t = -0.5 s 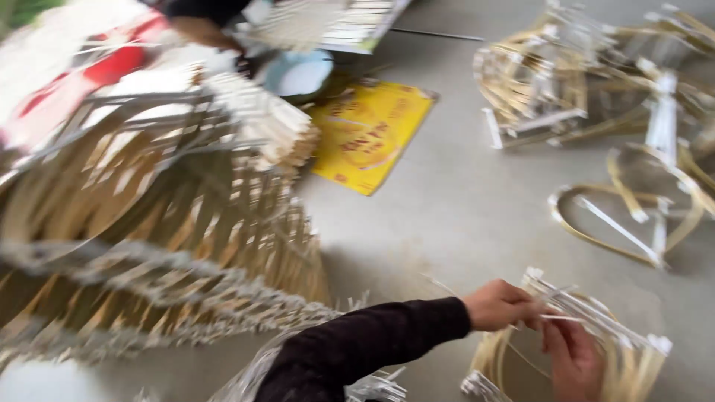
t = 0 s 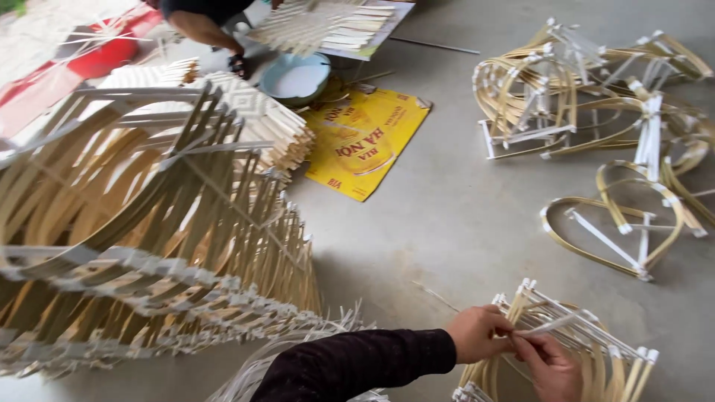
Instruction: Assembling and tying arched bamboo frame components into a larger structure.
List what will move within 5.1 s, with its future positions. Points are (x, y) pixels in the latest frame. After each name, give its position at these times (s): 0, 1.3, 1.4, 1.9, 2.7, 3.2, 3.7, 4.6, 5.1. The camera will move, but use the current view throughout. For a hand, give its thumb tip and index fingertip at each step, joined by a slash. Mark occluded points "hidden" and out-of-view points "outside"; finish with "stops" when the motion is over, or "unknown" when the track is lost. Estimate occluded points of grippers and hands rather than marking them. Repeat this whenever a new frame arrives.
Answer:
stack of arched bamboo frames: (559, 352) (547, 359) (547, 359) (547, 355) (517, 353) (517, 353) (517, 353) (531, 349) (528, 342)
thin white tying strip: (538, 328) (505, 322) (505, 321) (529, 314) stops
thin white tying strip: (441, 299) (441, 299) (441, 299) (441, 299) (542, 393) outside (557, 379) (605, 387) (596, 396)
left hand: (512, 348)/(514, 330) (499, 329)/(495, 322) (499, 328)/(493, 322) (500, 334)/(494, 321) (496, 352)/(492, 354) (498, 359)/(497, 355) (548, 355)/(531, 356) (610, 397)/(622, 399) (602, 395)/(600, 396)
right hand: (519, 342)/(519, 333) (510, 329)/(498, 329) (510, 331)/(499, 327) (532, 319)/(532, 312) (590, 398)/outside outside outside/(619, 398) (633, 395)/(637, 371) outside/(662, 389)

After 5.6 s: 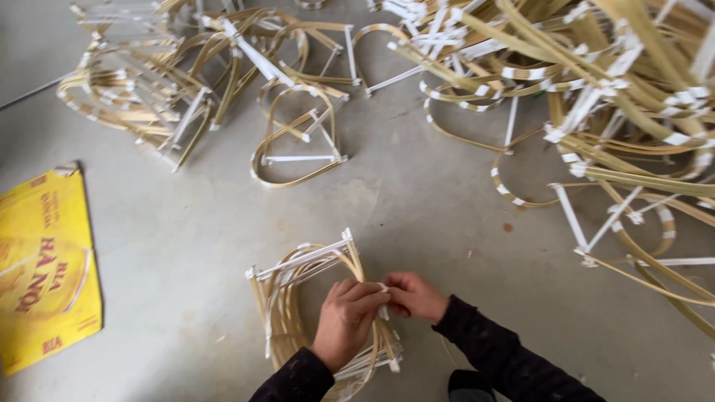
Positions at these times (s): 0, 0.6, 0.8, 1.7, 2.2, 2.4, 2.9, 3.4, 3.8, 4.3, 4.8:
thin white tying strip: (383, 289) (380, 266) (378, 267) (385, 288) (396, 279) (403, 284) (405, 296) (386, 286) (391, 303) (393, 299) (382, 292)
left hand: (376, 308)/(385, 297) (363, 302)/(377, 309) (362, 298)/(375, 305) (367, 300)/(366, 317) (381, 291)/(382, 295) (386, 291)/(388, 295) (382, 303)/(379, 301) (380, 301)/(379, 301) (378, 301)/(378, 301) (384, 302)/(379, 302) (384, 347)/(367, 318)
right hand: (383, 291)/(382, 293) (377, 258)/(370, 263) (374, 259)/(367, 258) (388, 256)/(384, 265) (402, 280)/(390, 271) (386, 301)/(377, 291) (401, 297)/(393, 297) (394, 290)/(389, 291) (394, 302)/(387, 301) (401, 299)/(387, 299) (402, 280)/(397, 276)

